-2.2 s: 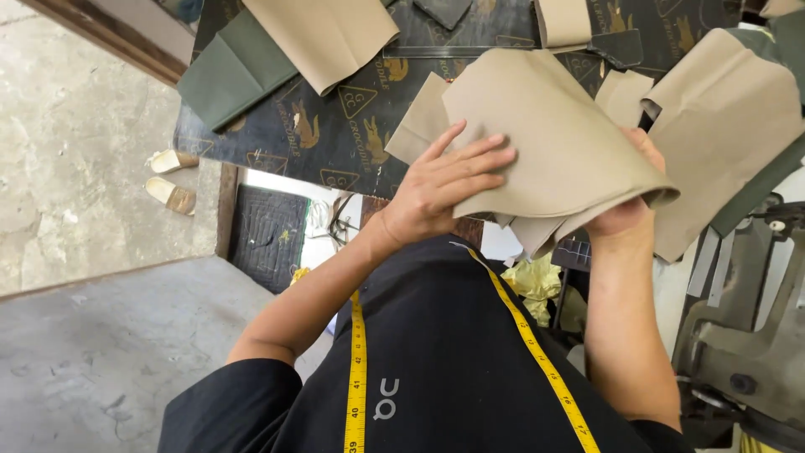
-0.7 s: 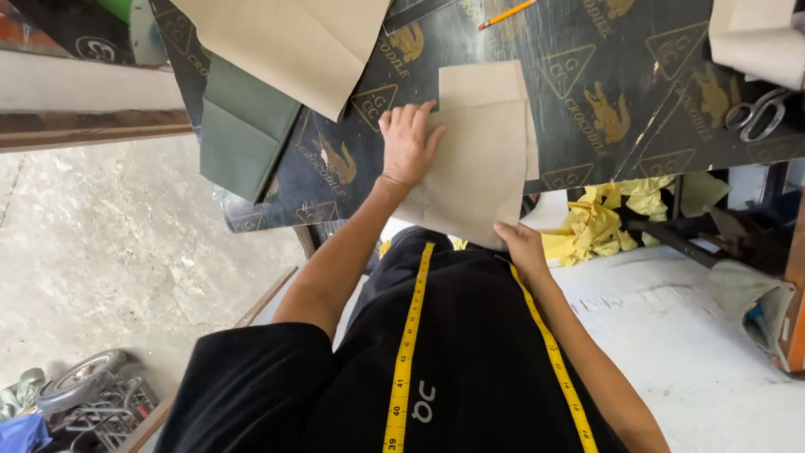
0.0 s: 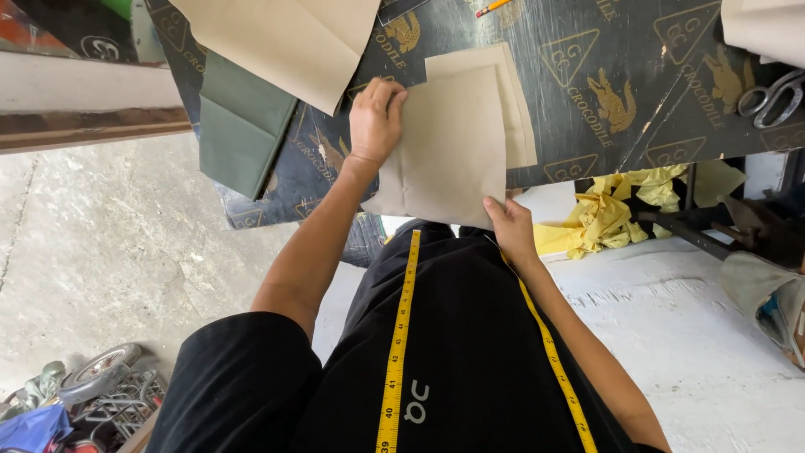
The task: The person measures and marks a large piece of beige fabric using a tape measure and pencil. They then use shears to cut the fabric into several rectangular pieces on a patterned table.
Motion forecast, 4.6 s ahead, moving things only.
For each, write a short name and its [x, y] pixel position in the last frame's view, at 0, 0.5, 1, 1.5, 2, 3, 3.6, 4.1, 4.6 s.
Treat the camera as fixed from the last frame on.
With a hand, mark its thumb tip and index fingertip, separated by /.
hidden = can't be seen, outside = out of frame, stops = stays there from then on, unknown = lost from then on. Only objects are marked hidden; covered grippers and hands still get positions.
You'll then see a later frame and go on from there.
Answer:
large beige fabric panel: [443, 148] [442, 139] [441, 137] [447, 137] [443, 140] [441, 138] [445, 128] [438, 131] [429, 133]
left hand: [402, 92]/[399, 95] [399, 83]/[399, 87] [405, 80]/[405, 82] [415, 78]/[418, 76] [422, 80]/[416, 84] [414, 79]/[408, 84] [421, 64]/[419, 72] [416, 63]/[415, 69] [406, 69]/[403, 73]
right hand: [485, 200]/[489, 215] [489, 186]/[510, 213] [491, 182]/[511, 210] [493, 179]/[515, 205] [497, 185]/[492, 201] [496, 182]/[492, 200] [495, 170]/[512, 201] [489, 165]/[507, 196] [480, 172]/[498, 201]

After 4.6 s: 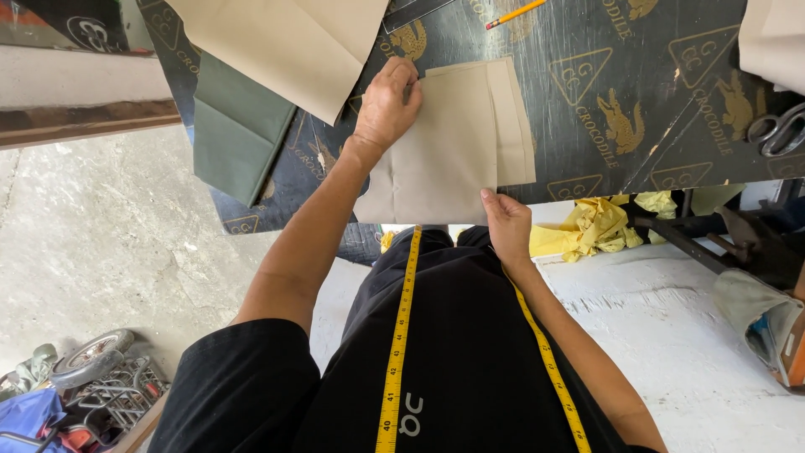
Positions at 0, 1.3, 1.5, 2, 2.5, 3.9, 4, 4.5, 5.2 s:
black-handled metal shears: [777, 130] [777, 130] [777, 130] [777, 134] [536, 230] [497, 191] [497, 192] [496, 171] [491, 152]
left hand: [413, 84]/[410, 88] [489, 145]/[487, 98] [495, 139]/[483, 90] [497, 134]/[482, 84] [492, 137]/[480, 88] [485, 131]/[478, 87] stops
right hand: [484, 191]/[502, 223] [486, 192]/[484, 199] [560, 188]/[559, 184] [760, 153]/[769, 141] [535, 259]/[555, 276] [477, 217]/[503, 235] [477, 217]/[507, 234] [480, 199]/[509, 214] [475, 180]/[502, 193]

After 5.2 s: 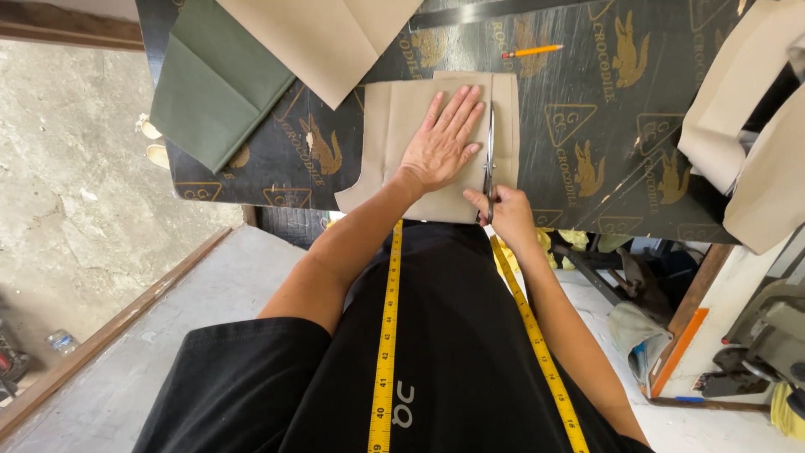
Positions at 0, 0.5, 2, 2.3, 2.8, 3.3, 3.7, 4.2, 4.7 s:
large beige fabric panel: [418, 148] [418, 148] [418, 148] [418, 148] [418, 148] [418, 148] [418, 148] [418, 148] [428, 166]
black-handled metal shears: [489, 167] [489, 146] [540, 164] [538, 134] [535, 126] [523, 124] [520, 119] [508, 120] [548, 77]
narrow beige fabric strip: hidden hidden [513, 127] [513, 127] [513, 127] [513, 127] [513, 127] [513, 127] [536, 106]
left hand: [482, 143]/[486, 98] [481, 142]/[483, 98] [477, 169]/[481, 132] [471, 185]/[472, 141] [470, 187]/[468, 139] [470, 186]/[467, 138] [470, 186]/[466, 138] [471, 185]/[467, 136] [425, 151]/[405, 114]
right hand: [466, 189]/[488, 207] [462, 165]/[483, 189] [545, 186]/[566, 196] [556, 168]/[578, 154] [557, 160]/[578, 142] [541, 164]/[571, 145] [544, 156]/[572, 135] [523, 158]/[556, 133] [564, 123]/[587, 115]

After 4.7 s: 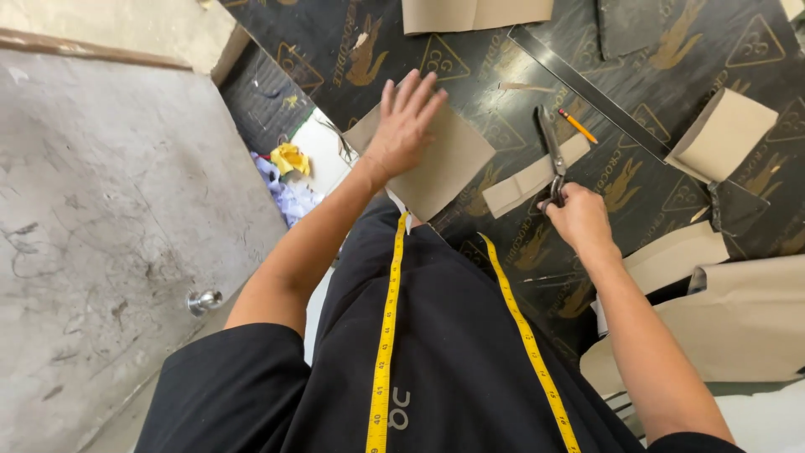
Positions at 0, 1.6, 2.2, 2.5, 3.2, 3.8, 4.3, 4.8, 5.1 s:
large beige fabric panel: [425, 154] [568, 154] [491, 170] [507, 187] [536, 191] [489, 161] [530, 198] [541, 123] outside
narrow beige fabric strip: [535, 176] hidden hidden hidden [634, 197] stops
left hand: [434, 139]/[445, 96] outside [461, 213]/[487, 199] [444, 142]/[464, 109] [435, 116]/[426, 118] [371, 91]/[384, 54] [518, 273]/[541, 258] [538, 173]/[529, 140] outside

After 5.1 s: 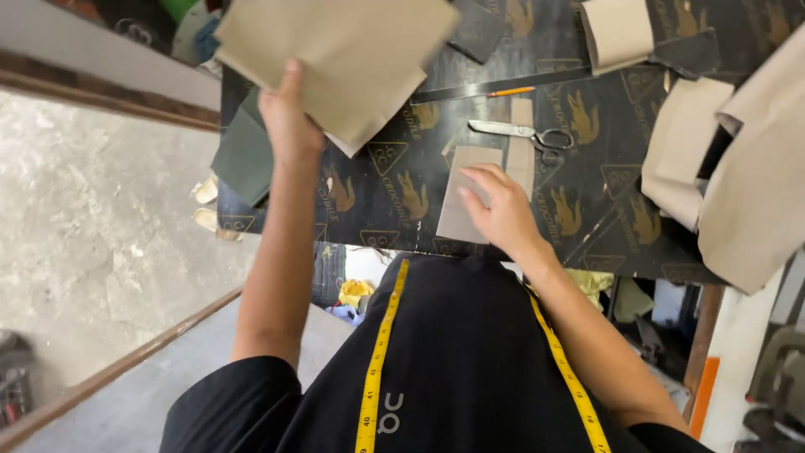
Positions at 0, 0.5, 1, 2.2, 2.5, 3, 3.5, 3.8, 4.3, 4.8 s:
large beige fabric panel: [337, 57] [300, 73] stops
small beige fabric piece: [468, 193] [482, 190] [454, 191] [447, 198] [446, 199] [441, 213] [434, 225] [429, 228] [421, 218] [417, 220]
black-handled metal shears: [528, 133] [530, 136] [520, 234] [438, 283] [442, 264] [434, 253] [440, 247] [453, 238] [436, 265] [441, 250]
left hand: [295, 63]/[294, 67] [468, 212]/[484, 205] [444, 198]/[434, 188] [440, 194]/[441, 164] [438, 196]/[438, 166] [434, 216]/[434, 185] [434, 231]/[434, 200] stops
right hand: [468, 186]/[463, 168] [551, 168]/[550, 152] [505, 257]/[518, 274] [443, 303]/[427, 310] [456, 286]/[425, 284] [445, 272]/[420, 279] [441, 257]/[428, 271] [449, 242]/[439, 268] [419, 284]/[424, 303] [416, 258]/[421, 277]

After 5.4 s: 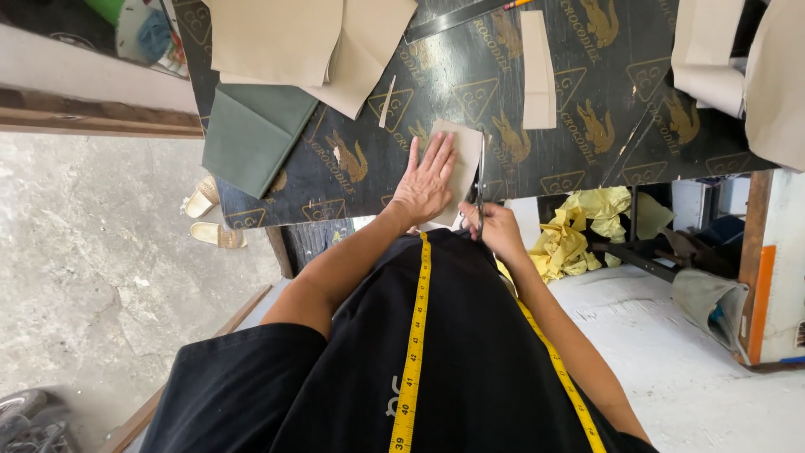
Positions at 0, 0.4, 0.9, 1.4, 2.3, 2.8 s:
small beige fabric piece: [450, 172] [447, 174] [439, 167] [437, 162] [293, 23] [272, 11]
black-handled metal shears: [481, 189] [482, 197] [485, 197] [485, 204] [527, 183] [592, 149]
left hand: [446, 190]/[455, 150] [451, 183]/[452, 159] [447, 182]/[454, 159] [440, 181]/[452, 162] [291, 40]/[264, 46] [525, 146]/[530, 107]
right hand: [456, 203]/[467, 227] [461, 210]/[471, 231] [463, 213]/[474, 231] [467, 226]/[482, 244] [500, 202]/[508, 222] [571, 171]/[578, 179]

